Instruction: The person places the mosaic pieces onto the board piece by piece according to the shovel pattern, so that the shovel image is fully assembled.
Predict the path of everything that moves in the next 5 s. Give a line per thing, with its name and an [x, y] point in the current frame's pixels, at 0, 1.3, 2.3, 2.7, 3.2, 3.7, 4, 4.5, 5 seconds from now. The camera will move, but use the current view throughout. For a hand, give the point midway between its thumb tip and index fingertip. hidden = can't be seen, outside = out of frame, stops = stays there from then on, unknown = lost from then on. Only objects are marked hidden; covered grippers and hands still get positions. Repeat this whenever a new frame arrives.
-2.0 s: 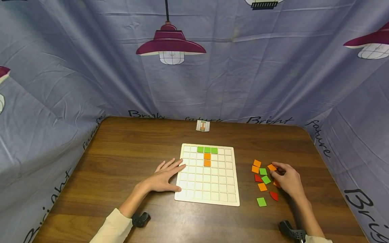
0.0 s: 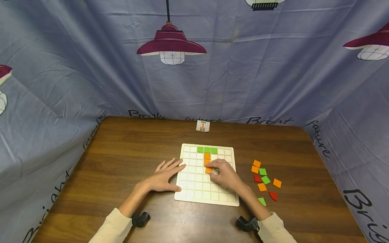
orange square tile: [257, 163] [257, 163] [256, 163] [258, 162] [258, 162] [260, 161] [255, 161] [233, 163] [214, 172]
right hand: [212, 170] [219, 167] [263, 161] [263, 161] [262, 162] [264, 162] [260, 161] [236, 165] [217, 174]

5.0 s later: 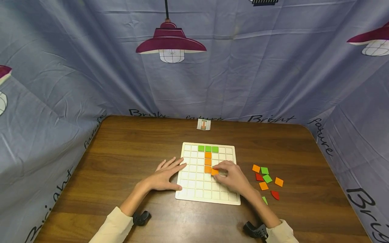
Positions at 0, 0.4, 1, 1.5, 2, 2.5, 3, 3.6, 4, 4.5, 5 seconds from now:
orange square tile: [215, 171] [210, 176] stops
orange square tile: [279, 182] [279, 182] [279, 182] [279, 182] [279, 182] [279, 182] [279, 182] [280, 182] [279, 178] [256, 171] [225, 171]
right hand: [218, 173] [212, 177] [210, 178] [212, 176] [239, 167] [269, 170] [280, 179] [281, 181] [281, 176] [258, 170] [225, 172]

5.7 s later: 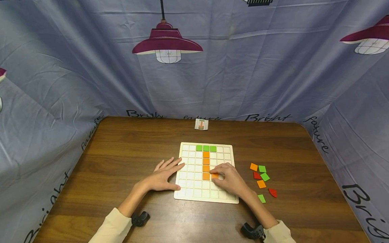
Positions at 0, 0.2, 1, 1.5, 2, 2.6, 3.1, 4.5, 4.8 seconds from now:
orange square tile: [254, 167] [254, 167] [254, 167] [254, 167] [254, 167] [254, 166] [249, 165] [203, 175] [199, 176]
right hand: [215, 176] [214, 177] [217, 175] [244, 165] [259, 165] [258, 166] [253, 166] [206, 175] [202, 176]

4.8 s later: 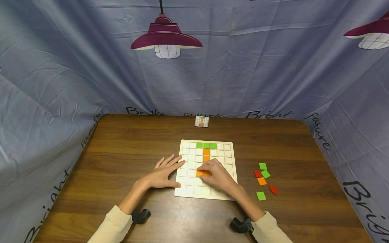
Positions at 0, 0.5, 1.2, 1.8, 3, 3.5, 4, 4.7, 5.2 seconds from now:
right hand: [202, 174] [201, 174] [225, 166] [255, 168] [270, 173] [272, 174] [273, 175] [274, 176] [277, 190]

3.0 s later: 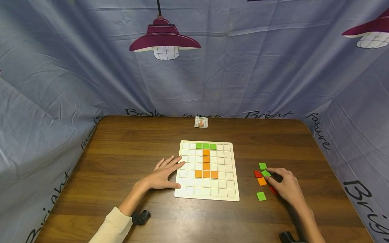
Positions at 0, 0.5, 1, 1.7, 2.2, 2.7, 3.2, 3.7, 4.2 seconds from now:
orange square tile: [262, 182] [262, 182] [262, 182] [262, 182] [262, 182] [262, 182] [261, 181] [261, 181] [240, 181]
right hand: [270, 174] [272, 174] [273, 175] [274, 176] [277, 190] [277, 192] [267, 184] [268, 185] [247, 184]

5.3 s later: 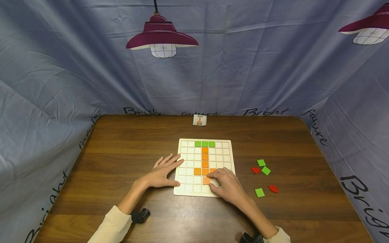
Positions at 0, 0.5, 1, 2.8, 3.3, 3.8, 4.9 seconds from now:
green square tile: [266, 171] [266, 171] [266, 171] [234, 174] [214, 181] stops
right hand: [213, 181] [211, 180] [231, 175] [238, 175] [218, 182] [217, 181] [270, 166]

